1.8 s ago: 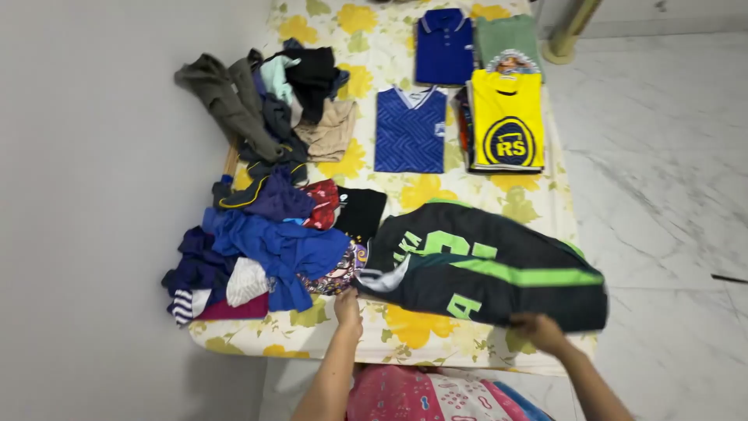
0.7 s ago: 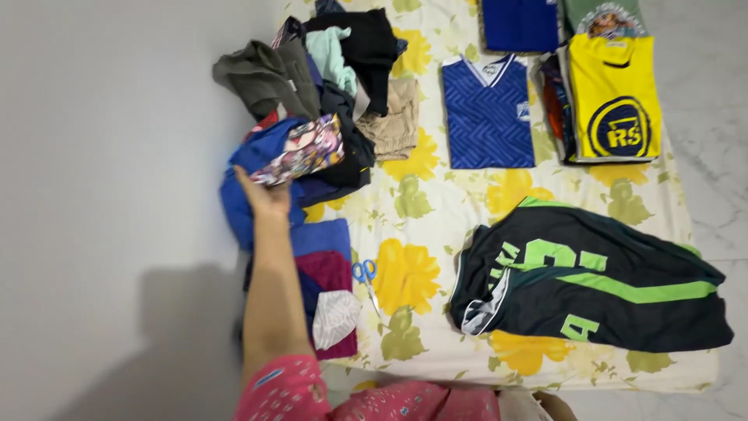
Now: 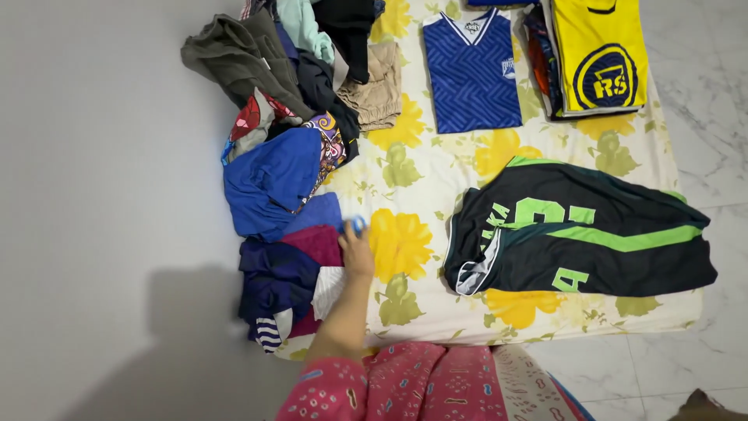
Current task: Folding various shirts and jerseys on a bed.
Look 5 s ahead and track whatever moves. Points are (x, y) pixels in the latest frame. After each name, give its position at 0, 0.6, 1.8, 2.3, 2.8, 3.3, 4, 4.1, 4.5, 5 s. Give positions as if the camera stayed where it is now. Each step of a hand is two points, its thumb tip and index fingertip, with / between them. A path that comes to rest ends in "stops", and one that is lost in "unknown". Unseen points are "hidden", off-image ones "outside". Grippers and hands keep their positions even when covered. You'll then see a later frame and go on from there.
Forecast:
black and green basketball jersey: (573, 232) (613, 254) outside (730, 209) (586, 241) (580, 250) (606, 239) (592, 232) (593, 230) (598, 253)
blue-handled scissors: (356, 228) (355, 209) stops
left hand: (363, 244)/(366, 229) (499, 286)/(494, 272) (430, 105)/(436, 84) (412, 237)/(417, 222) (401, 312)/(403, 303) (512, 319)/(481, 294) (501, 272)/(480, 249) (475, 289)/(456, 264) (423, 309)/(406, 304) (405, 306)/(393, 304)
right hand: (645, 315)/(597, 254) (665, 207)/(656, 198) outside outside (734, 330)/(720, 318) (735, 331)/(719, 324) (712, 239)/(710, 238) (685, 253)/(689, 252) (686, 279)/(693, 285) (721, 312)/(730, 321)

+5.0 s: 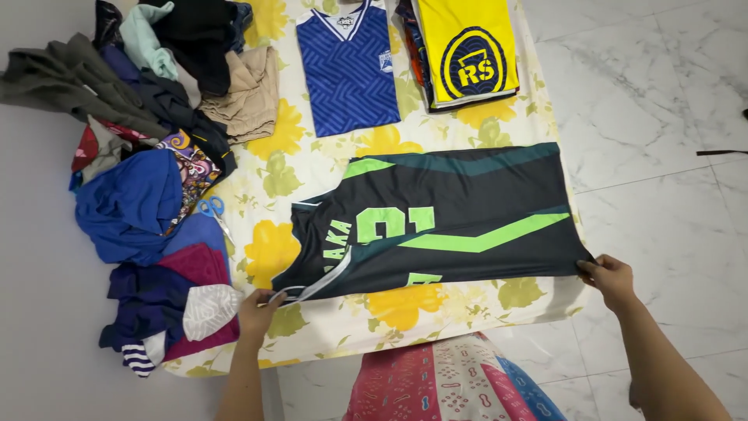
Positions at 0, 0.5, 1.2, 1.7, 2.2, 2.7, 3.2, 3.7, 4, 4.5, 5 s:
black and green basketball jersey: (435, 222) (434, 231) (441, 227) (450, 223) (448, 247) (441, 255) stops
left hand: (284, 297)/(274, 296) (274, 306)/(273, 301) (406, 274)/(410, 246) (348, 184)/(328, 171) (348, 222)/(360, 205) (312, 220)/(315, 209) (356, 243)/(344, 238) (361, 262)/(359, 257) (404, 248)/(395, 218) (367, 218)/(369, 209) (341, 227)/(339, 204)
right hand: (578, 260)/(587, 267) (582, 275)/(582, 277) (457, 271)/(462, 244) (558, 179)/(565, 152) (588, 221)/(592, 215) (550, 254)/(567, 238) (536, 268)/(546, 248) (558, 269)/(556, 262) (482, 245)/(484, 220) (535, 231)/(540, 214) (518, 232)/(525, 214)

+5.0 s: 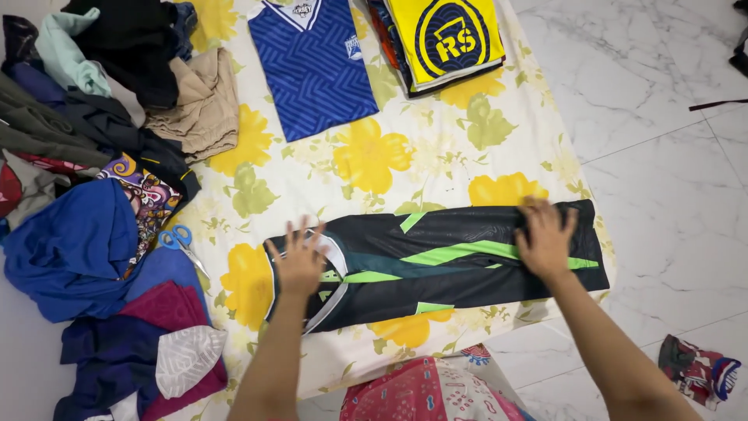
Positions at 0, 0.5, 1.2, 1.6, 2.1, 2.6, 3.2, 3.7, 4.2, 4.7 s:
black and green basketball jersey: (438, 262) (434, 255) (439, 255) (429, 252) (434, 251) (437, 256) (440, 252) (433, 251) (353, 272) (345, 264)
left hand: (326, 247)/(320, 223) (291, 241)/(274, 218) (374, 281)/(349, 260) (352, 252)/(338, 240) (355, 257)/(330, 237) (361, 242)/(334, 220) (303, 302)/(285, 302) (283, 305)/(272, 305) (284, 277)/(315, 262) (281, 290)/(265, 270)
right hand: (518, 229)/(524, 209) (519, 223)/(526, 203) (542, 240)/(555, 214) (567, 221)/(579, 213) (573, 187)/(577, 190) (548, 202)/(578, 179) (569, 223)/(587, 222) (571, 210)/(584, 206) (378, 267)/(387, 237) (427, 259)/(432, 253)

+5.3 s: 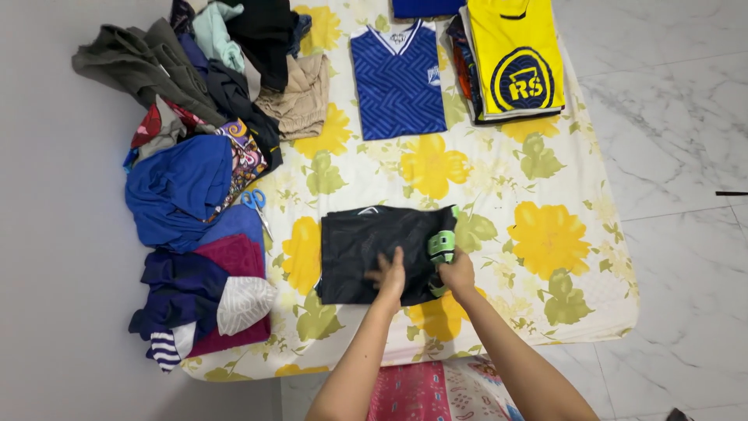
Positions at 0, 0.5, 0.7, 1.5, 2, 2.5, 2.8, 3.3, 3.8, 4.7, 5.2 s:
black and green basketball jersey: (386, 255) (408, 223) (419, 228) (422, 241) (424, 245) (423, 247) (430, 252) (441, 260) (509, 198) (497, 84) (503, 62)
left hand: (398, 247)/(379, 253) (343, 200)/(359, 197) (356, 230)/(378, 229) (413, 315)/(413, 317) (410, 321)/(405, 326) (409, 322)/(399, 313) (417, 328)/(415, 321) (391, 290)/(426, 282) (423, 150)/(454, 142) (472, 135)/(468, 137) (440, 229)/(440, 227)
right hand: (441, 263)/(450, 247) (456, 288)/(419, 271) (473, 299)/(441, 287) (470, 286)/(484, 285) (475, 287)/(485, 289) (475, 280)/(452, 284) (493, 286)/(467, 280) (484, 282)/(470, 277) (552, 208)/(535, 208) (532, 134)/(529, 137) (528, 200)/(516, 199)

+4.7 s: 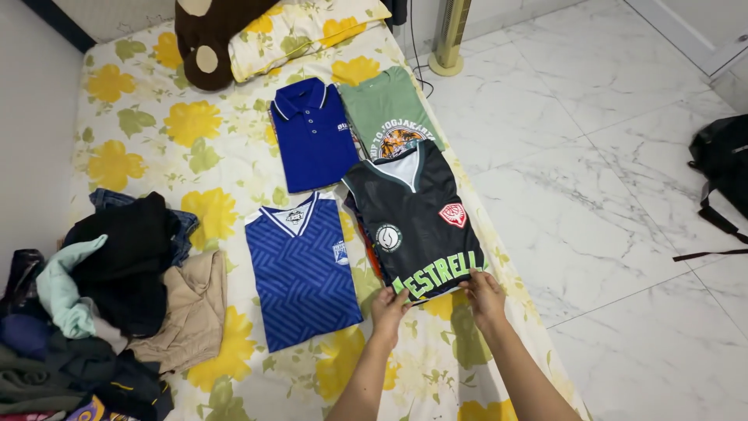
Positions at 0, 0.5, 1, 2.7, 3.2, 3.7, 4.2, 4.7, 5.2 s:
black and green basketball jersey: (416, 225) (411, 199) stops
left hand: (406, 288)/(402, 286) (403, 399)/(403, 395) outside outside outside outside outside outside outside
right hand: (472, 270)/(470, 273) (492, 351)/(479, 348) outside unknown

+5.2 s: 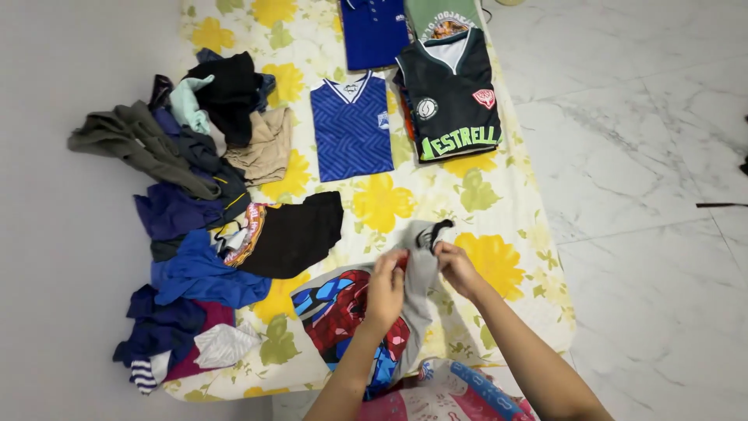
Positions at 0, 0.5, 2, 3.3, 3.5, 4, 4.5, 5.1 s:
gray Spider-Man T-shirt: (374, 313) (401, 260) (566, 125) (419, 258) (421, 253) (449, 257) (454, 258) (459, 241)
black T-shirt with colorful print: (284, 236) (284, 236) (284, 236) (284, 236) (270, 223) (275, 202) (163, 195) (203, 219)
left hand: (401, 275)/(403, 257) (423, 215)/(425, 192) outside (304, 233)/(304, 227) (307, 246)/(302, 251) (253, 183)/(249, 188) (174, 269)/(160, 245) (286, 315)/(268, 306)
right hand: (438, 259)/(440, 257) (471, 244)/(480, 220) outside (381, 377)/(368, 354) (420, 358)/(420, 338) (446, 392)/(444, 376) (432, 357)/(434, 343) (437, 337)/(449, 340)

